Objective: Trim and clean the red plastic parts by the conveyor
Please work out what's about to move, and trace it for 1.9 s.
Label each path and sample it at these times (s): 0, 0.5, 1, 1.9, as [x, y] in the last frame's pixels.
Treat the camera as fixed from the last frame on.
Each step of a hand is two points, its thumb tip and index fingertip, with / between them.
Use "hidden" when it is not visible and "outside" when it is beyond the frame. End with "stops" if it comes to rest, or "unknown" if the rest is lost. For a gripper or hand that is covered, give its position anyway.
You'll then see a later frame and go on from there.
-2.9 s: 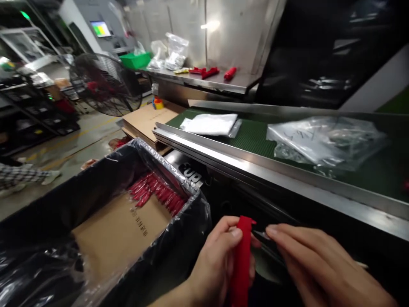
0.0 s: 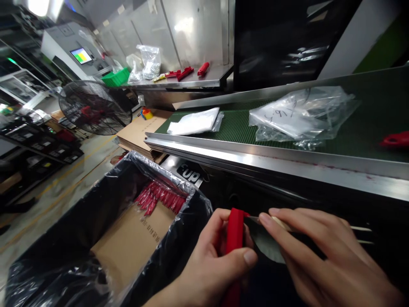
cream-handled trimming knife: [307, 227] [303, 230] [299, 233] [304, 235]

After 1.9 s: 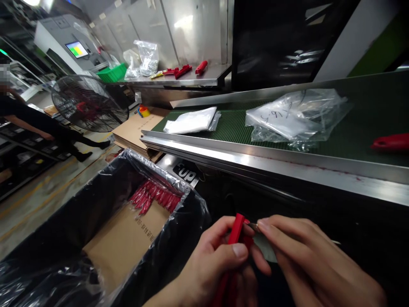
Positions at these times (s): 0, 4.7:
red plastic handle part: [231, 256] [249, 203]
left hand: [243, 243]/[253, 233] [218, 208]/[219, 197]
right hand: [282, 249]/[257, 230] [281, 211]/[277, 215]

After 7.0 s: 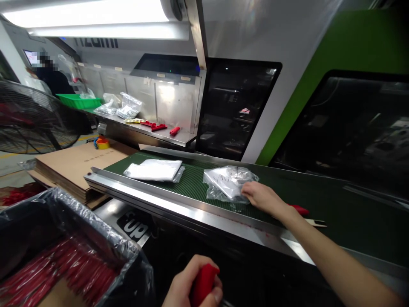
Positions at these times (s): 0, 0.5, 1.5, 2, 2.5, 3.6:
red plastic handle part: hidden [207, 286] [201, 301] outside outside [212, 297]
small clear plastic sleeve: hidden hidden outside [219, 293] [217, 279] [184, 274]
right hand: [240, 190]/[242, 189] [243, 191]/[245, 188] [229, 297]/outside outside/[217, 305] outside outside

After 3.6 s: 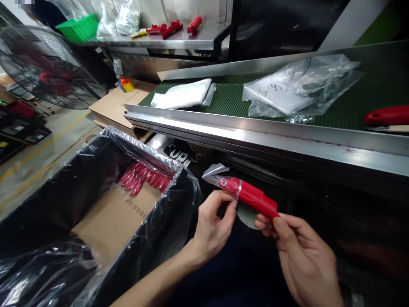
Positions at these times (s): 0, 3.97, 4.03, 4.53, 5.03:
red plastic handle part: [390, 116] [352, 234] [351, 233] [335, 216] [300, 202]
left hand: [234, 204]/[237, 204] [365, 235]/outside [363, 233]/outside [321, 212]/[322, 194] [265, 184]/[260, 187]
right hand: [277, 220]/[270, 216] outside outside outside [367, 217]/[349, 214]

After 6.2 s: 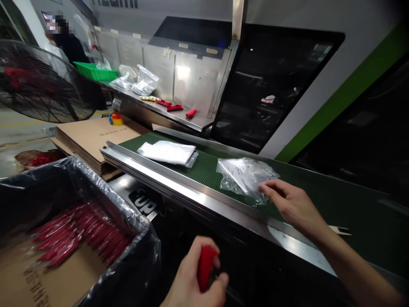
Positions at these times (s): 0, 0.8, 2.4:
red plastic handle part: [206, 266] [213, 279] [209, 295]
small clear plastic sleeve: [248, 182] [235, 304] [220, 300]
left hand: [228, 270]/[220, 251] [232, 296]/[227, 255] outside/[221, 288]
right hand: [261, 187]/[259, 190] [247, 299]/[236, 296] [221, 299]/outside

